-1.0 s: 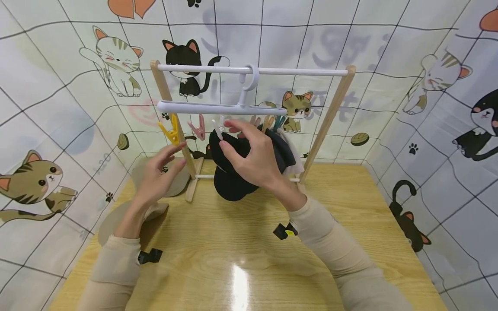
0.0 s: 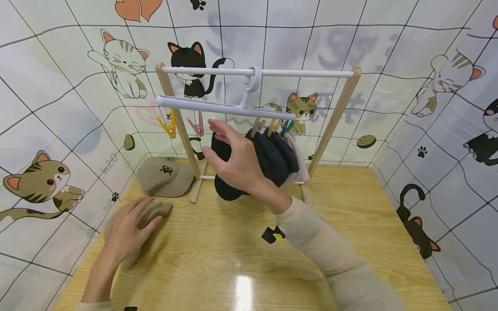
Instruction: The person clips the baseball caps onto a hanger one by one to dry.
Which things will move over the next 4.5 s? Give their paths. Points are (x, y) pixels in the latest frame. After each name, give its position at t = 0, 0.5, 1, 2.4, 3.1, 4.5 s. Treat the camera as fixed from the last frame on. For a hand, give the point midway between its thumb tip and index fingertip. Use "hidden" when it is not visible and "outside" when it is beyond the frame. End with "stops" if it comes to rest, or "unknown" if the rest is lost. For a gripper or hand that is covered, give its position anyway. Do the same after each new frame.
beige baseball cap with small lettering: (140, 225) (141, 219) (143, 216) (160, 229) (181, 228) (207, 212)
left hand: (161, 210) (154, 216) (149, 218) (162, 206) (171, 206) (201, 191)
right hand: (209, 135) (200, 127) (194, 121) (192, 120) (197, 125) (204, 140)

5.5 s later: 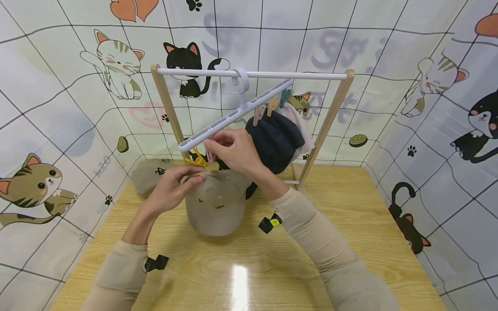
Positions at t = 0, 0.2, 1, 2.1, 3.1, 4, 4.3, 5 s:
beige baseball cap with small lettering: (216, 202) (218, 201) (222, 197) (224, 197) (227, 196) (225, 194) stops
left hand: (208, 177) (211, 175) (214, 167) (212, 169) (209, 165) (208, 162) (210, 160) (209, 157)

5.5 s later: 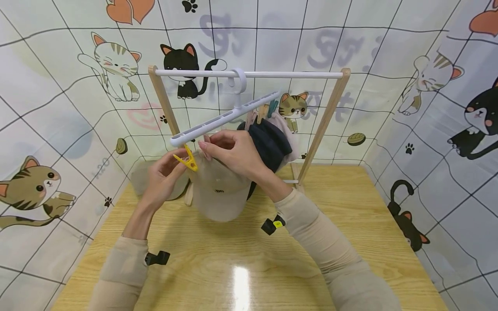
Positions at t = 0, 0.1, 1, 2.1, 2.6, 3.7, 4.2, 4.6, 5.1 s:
beige baseball cap with small lettering: (219, 188) (219, 188) (182, 155) stops
khaki SPORT baseball cap with black logo: (153, 179) (153, 179) (153, 179) (157, 180) (157, 181) (151, 189) (146, 189) (136, 191) (137, 193)
left hand: (190, 157) (186, 158) (144, 172) (133, 177) (136, 178) (127, 176) (129, 170) (132, 166) (140, 168)
right hand: (207, 145) (206, 145) (206, 141) (205, 142) (207, 143) (175, 153) (170, 143) (170, 130) (162, 117)

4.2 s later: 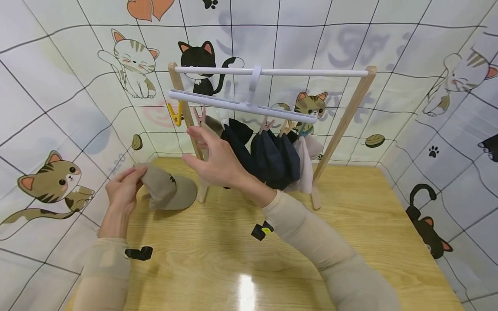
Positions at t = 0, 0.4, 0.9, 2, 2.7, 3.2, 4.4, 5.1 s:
khaki SPORT baseball cap with black logo: (168, 188) (160, 191) (164, 193) (175, 198) (193, 207) (206, 209) (216, 203) (220, 201)
left hand: (145, 167) (149, 163) (156, 165) (167, 174) (175, 183) (190, 182) (193, 176) (196, 176)
right hand: (188, 141) (188, 128) (180, 115) (173, 118) (171, 124) (176, 128) (191, 142) (197, 145)

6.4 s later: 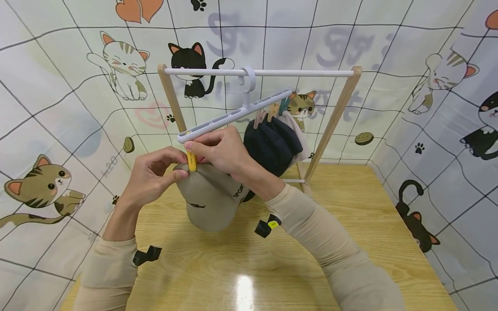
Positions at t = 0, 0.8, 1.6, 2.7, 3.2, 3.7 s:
khaki SPORT baseball cap with black logo: (212, 197) (215, 196) (215, 194) (214, 181) (215, 177) (205, 167)
left hand: (190, 170) (193, 168) (191, 168) (191, 158) (196, 153) (194, 140)
right hand: (189, 147) (192, 148) (192, 151) (267, 157) (293, 168) (300, 187)

